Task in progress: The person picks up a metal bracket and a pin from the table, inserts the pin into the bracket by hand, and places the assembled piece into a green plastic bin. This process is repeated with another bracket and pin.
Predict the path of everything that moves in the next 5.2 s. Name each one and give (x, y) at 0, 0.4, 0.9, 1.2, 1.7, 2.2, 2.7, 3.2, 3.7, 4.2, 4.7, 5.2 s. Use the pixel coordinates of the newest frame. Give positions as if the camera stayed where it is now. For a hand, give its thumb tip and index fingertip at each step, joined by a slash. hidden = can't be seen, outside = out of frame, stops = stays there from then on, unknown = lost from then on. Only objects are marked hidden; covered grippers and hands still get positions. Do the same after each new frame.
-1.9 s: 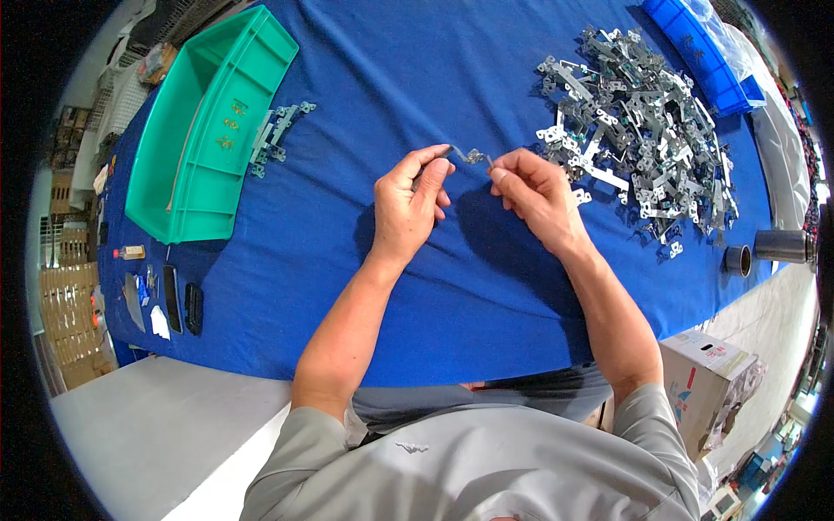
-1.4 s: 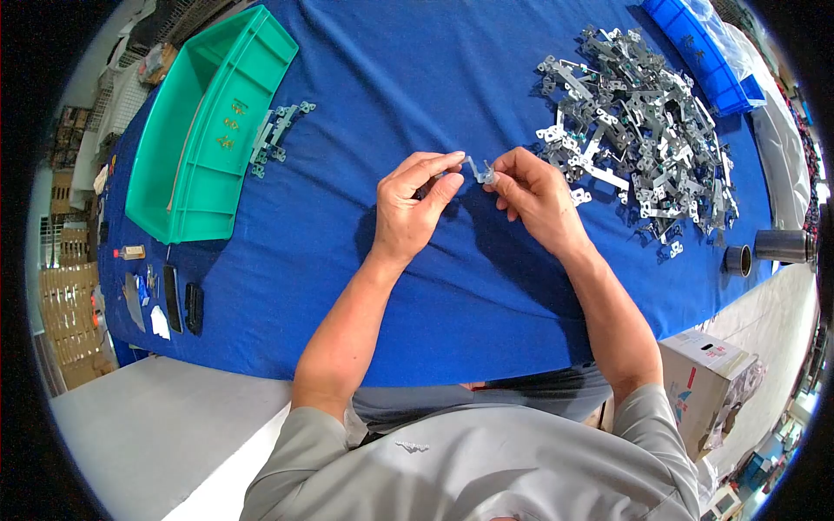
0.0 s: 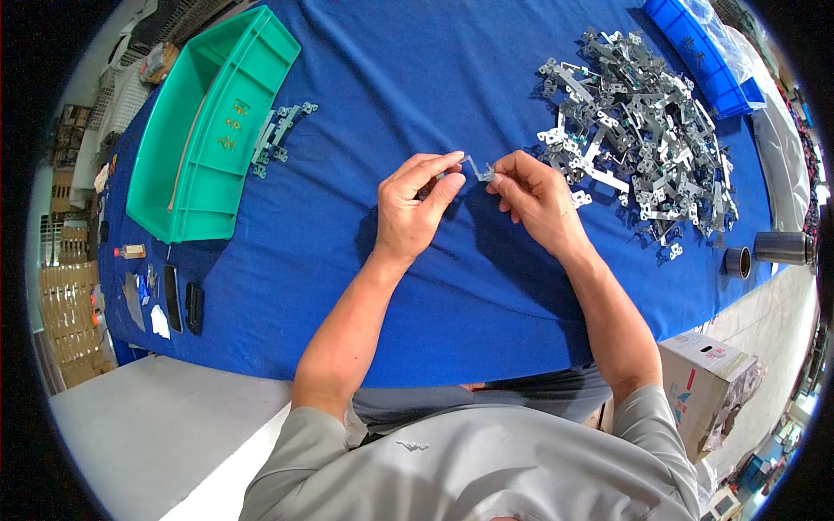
bent metal bracket: (470, 162) (482, 174) (461, 153) (464, 156) (474, 163) (484, 176) (461, 153) (473, 164) (468, 160) (465, 156) (479, 170) (463, 155)
small metal pin: (490, 168) (489, 167) (488, 166) (489, 168) (491, 166) (506, 150) (487, 166) (490, 166) stops
left hand: (459, 176)/(460, 158) (469, 189)/(473, 168) (445, 165)/(451, 152) (448, 167)/(453, 154) (463, 179)/(462, 159) (469, 185)/(475, 167) (445, 164)/(450, 151) (461, 179)/(462, 158) (455, 173)/(457, 160) (452, 171)/(455, 155) (466, 185)/(469, 165) (450, 166)/(452, 153)
right hand: (494, 177)/(491, 177) (495, 174)/(487, 175) (492, 176)/(488, 181) (491, 178)/(489, 183) (497, 173)/(490, 174) (504, 162)/(498, 171) (491, 178)/(489, 182) (496, 173)/(491, 173) (507, 158)/(497, 164) (493, 177)/(491, 181) (499, 174)/(489, 174) (500, 170)/(495, 176)

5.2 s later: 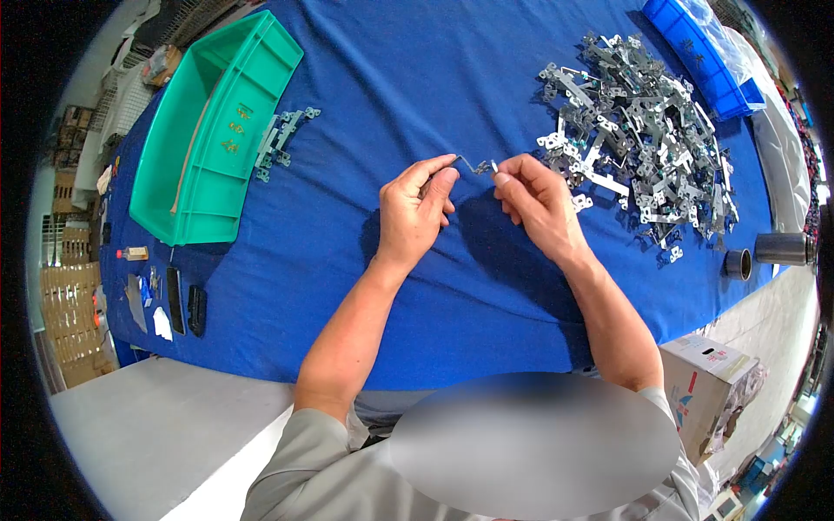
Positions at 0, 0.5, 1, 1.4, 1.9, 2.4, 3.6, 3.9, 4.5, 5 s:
bent metal bracket: (464, 160) (464, 160) (467, 163) (470, 165) (480, 173) (464, 159) (476, 167) (464, 159) (469, 163) (477, 168)
left hand: (451, 171)/(453, 158) (451, 169)/(454, 158) (457, 175)/(456, 160) (464, 184)/(460, 162) (472, 192)/(472, 168) (456, 174)/(454, 159) (471, 190)/(469, 164) (454, 171)/(452, 155) (462, 180)/(460, 159) (471, 187)/(468, 165)

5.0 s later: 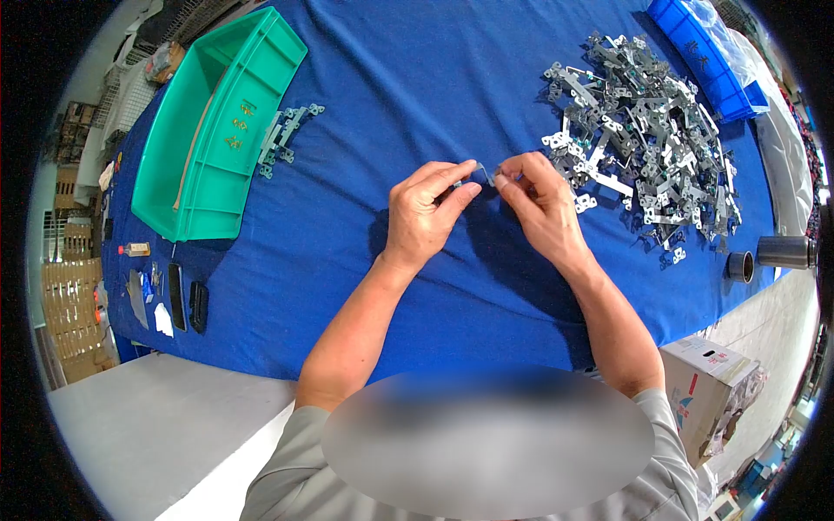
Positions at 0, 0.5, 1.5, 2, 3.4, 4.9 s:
left hand: (476, 185)/(473, 163) (462, 173)/(461, 158) (478, 189)/(476, 165) (463, 174)/(462, 159) (462, 174)/(461, 158) (467, 179)/(463, 160)

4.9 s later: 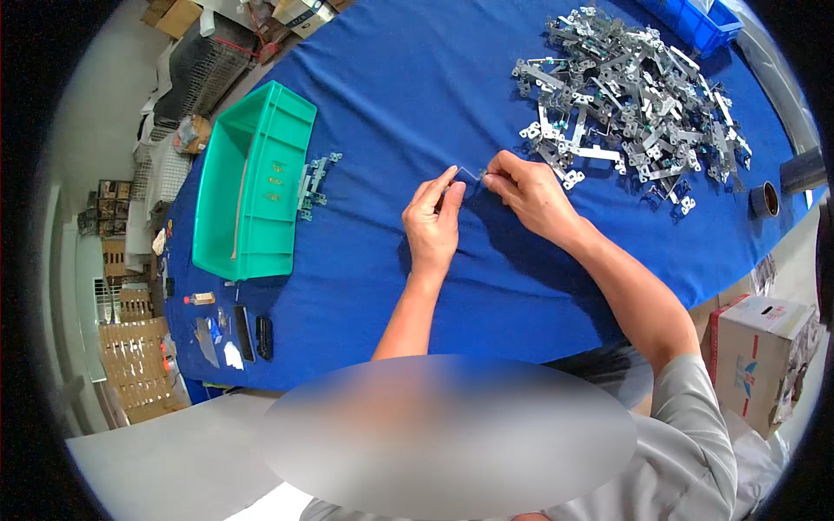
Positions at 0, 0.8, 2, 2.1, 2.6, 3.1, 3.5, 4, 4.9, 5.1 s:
small metal pin: (483, 173) (493, 151) (485, 171) (484, 173) (481, 174) (485, 178) (483, 177) (480, 176) (494, 155) (497, 151)
right hand: (487, 179)/(496, 178) (496, 163)/(495, 158) (491, 181)/(494, 172) (491, 180)/(493, 169) (489, 184)/(489, 182) (490, 185)/(498, 180) (488, 184)/(490, 173) (486, 184)/(487, 183) (490, 178)/(492, 170) (498, 161)/(500, 162)

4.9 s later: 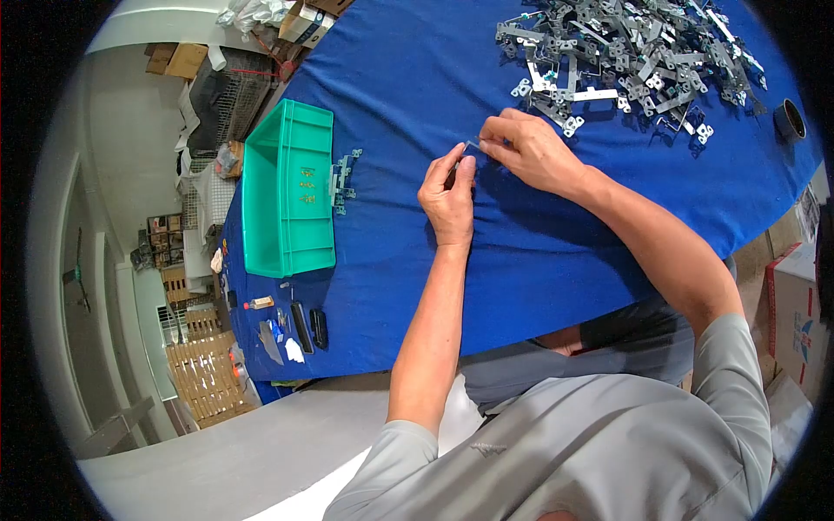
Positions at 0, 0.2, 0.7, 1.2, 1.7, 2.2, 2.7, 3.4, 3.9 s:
small metal pin: (484, 119) (485, 114) (477, 142) (479, 134) (481, 125) (479, 141) stops
left hand: (471, 158)/(463, 145) (464, 157)/(459, 147) (455, 153)/(454, 144) (468, 158)/(458, 146) (456, 154)/(455, 145) (459, 155)/(453, 145) (471, 158)/(463, 147) (452, 154)/(452, 145) (463, 157)/(454, 145)
right hand: (485, 142)/(487, 134) (488, 124)/(493, 125) (483, 145)/(489, 147) (486, 145)/(489, 135) (486, 133)/(487, 133) (485, 148)/(490, 144) stops

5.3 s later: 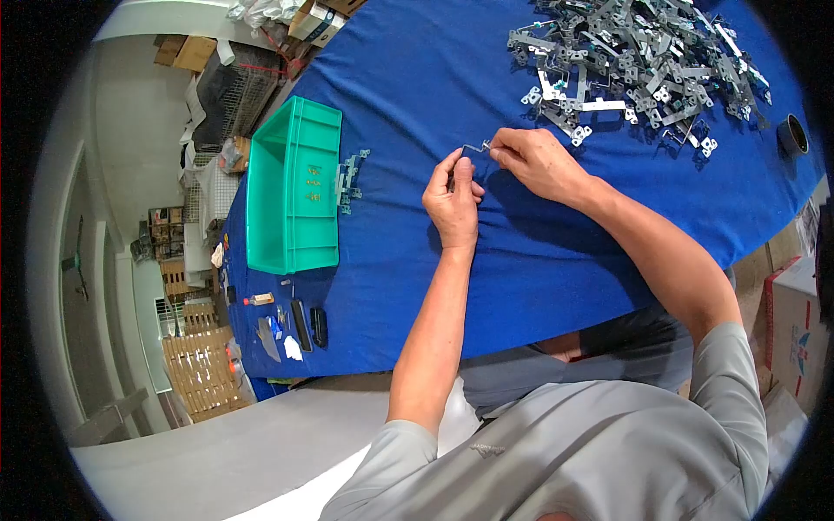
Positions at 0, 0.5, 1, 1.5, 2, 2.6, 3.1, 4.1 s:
small metal pin: (487, 146) (488, 143) (486, 146) (483, 149) (488, 146) (490, 141) (495, 121) (490, 143)
left hand: (465, 159)/(462, 150) (477, 163)/(466, 150) (478, 163)/(471, 152) (461, 157)/(462, 150) (464, 158)/(463, 150) (479, 163)/(469, 152) (473, 160)/(468, 150) (483, 164)/(471, 149)
right hand: (494, 152)/(499, 152) (500, 148)/(498, 140) (495, 151)/(500, 144) (490, 151)/(494, 156) (492, 149)/(497, 151) (497, 149)/(498, 140) (496, 133)/(499, 131) (498, 149)/(501, 141)

